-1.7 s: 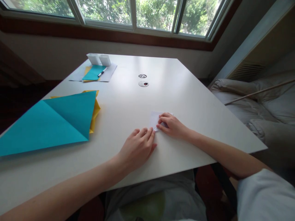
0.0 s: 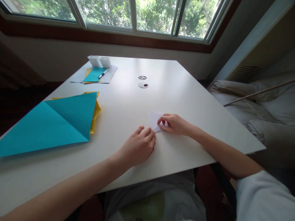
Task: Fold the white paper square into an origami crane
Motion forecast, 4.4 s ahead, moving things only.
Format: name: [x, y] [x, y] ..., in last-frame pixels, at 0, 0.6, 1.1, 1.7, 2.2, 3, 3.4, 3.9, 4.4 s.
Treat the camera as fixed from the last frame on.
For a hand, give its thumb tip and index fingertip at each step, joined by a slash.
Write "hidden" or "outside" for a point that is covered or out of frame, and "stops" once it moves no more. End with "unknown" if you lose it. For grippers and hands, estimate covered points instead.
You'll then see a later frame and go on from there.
white origami paper: [156, 122] [158, 122] [160, 121] [154, 125] [157, 128] [156, 131] stops
left hand: [154, 143]/[155, 137] [153, 143]/[155, 135] [147, 138]/[152, 132] [144, 133]/[150, 130] [146, 140]/[154, 135] [149, 135]/[149, 128] stops
right hand: [161, 127]/[160, 126] [164, 127]/[167, 123] [172, 120]/[165, 119] [161, 130]/[156, 123] [165, 123]/[163, 117] [165, 127]/[166, 125] [162, 126]/[160, 122] [162, 130]/[155, 128] [163, 131]/[155, 129]

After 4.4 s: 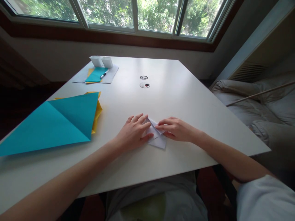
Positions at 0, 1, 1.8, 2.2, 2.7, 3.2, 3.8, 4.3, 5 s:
left hand: [152, 133]/[150, 128] [152, 134]/[150, 130] [152, 134]/[151, 128] [152, 134]/[150, 129] [154, 138]/[155, 136] [153, 140]/[157, 138] [153, 145]/[157, 142] stops
right hand: [164, 132]/[157, 129] [164, 132]/[158, 130] [164, 133]/[156, 131] [164, 135]/[155, 132] [163, 132]/[155, 132] [162, 132]/[156, 133] [163, 126]/[156, 124] [163, 123]/[155, 120] [162, 124]/[155, 122]

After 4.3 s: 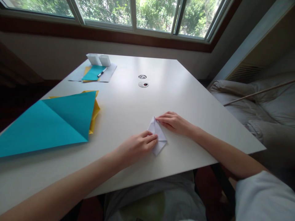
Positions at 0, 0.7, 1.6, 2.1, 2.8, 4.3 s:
left hand: [153, 144]/[157, 142] [153, 145]/[157, 144] [155, 145]/[157, 144] [154, 145]/[157, 144] [155, 145]/[157, 145] [146, 127]/[147, 127]

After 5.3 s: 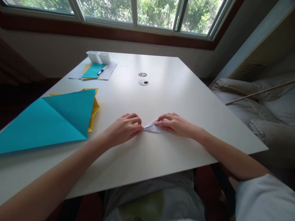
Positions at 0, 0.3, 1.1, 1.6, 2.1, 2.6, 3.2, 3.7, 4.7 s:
white origami paper: [156, 127] [155, 127] [156, 127] [157, 127] [157, 127] [161, 127] [156, 123] [153, 122] [150, 123]
left hand: [141, 129]/[141, 131] [141, 129]/[141, 131] [146, 130]/[147, 131] [147, 131]/[153, 131] [146, 132]/[152, 132] [146, 132]/[153, 132] [151, 139]/[157, 139] [151, 127]/[152, 127] [148, 131]/[150, 129]
right hand: [162, 127]/[154, 125] [163, 127]/[155, 125] [162, 128]/[156, 126] [160, 128]/[153, 122] [160, 129]/[156, 122] [164, 127]/[166, 119] [161, 127]/[156, 124] [157, 129]/[154, 123] [161, 128]/[155, 122]

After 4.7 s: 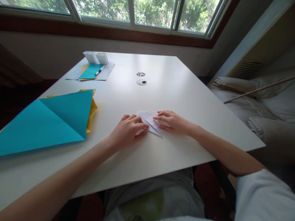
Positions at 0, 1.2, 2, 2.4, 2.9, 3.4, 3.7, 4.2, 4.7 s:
white origami paper: [148, 122] [142, 121] [142, 122] [141, 122] [142, 122] [146, 121] [148, 123] [153, 125] [156, 129]
left hand: [146, 131]/[149, 128] [147, 135]/[154, 132] [147, 136]/[154, 133] [148, 137]/[157, 131] [146, 137]/[156, 130] [141, 136]/[147, 127] [147, 132]/[146, 129] [151, 137]/[156, 131] [153, 141]/[159, 135]
right hand: [159, 127]/[154, 121] [160, 132]/[159, 131] [160, 130]/[160, 130] [160, 130]/[160, 131] [160, 131]/[161, 131] [159, 136]/[160, 134] [156, 131]/[154, 132] [157, 120]/[156, 114] [158, 123]/[154, 113]

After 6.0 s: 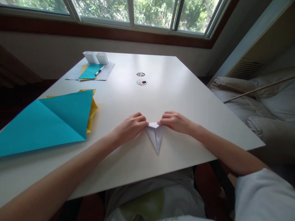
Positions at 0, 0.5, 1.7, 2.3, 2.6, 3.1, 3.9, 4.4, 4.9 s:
white origami paper: [155, 134] [155, 135] [155, 135] [154, 134] [154, 134] [150, 121] [149, 118] [150, 115] [149, 114]
left hand: [146, 124]/[149, 126] [146, 129]/[149, 128] [142, 136]/[155, 130] [140, 136]/[156, 129] [141, 130]/[150, 121] [148, 121]/[139, 108] [152, 126]/[150, 114] [149, 121]/[143, 109] [146, 118]/[146, 111]
right hand: [161, 123]/[159, 126] [163, 126]/[159, 127] [172, 125]/[162, 125] [166, 127]/[162, 125] [161, 124]/[163, 124] [160, 113]/[162, 117] [160, 109]/[158, 115] [157, 116]/[156, 120] [160, 111]/[159, 113]

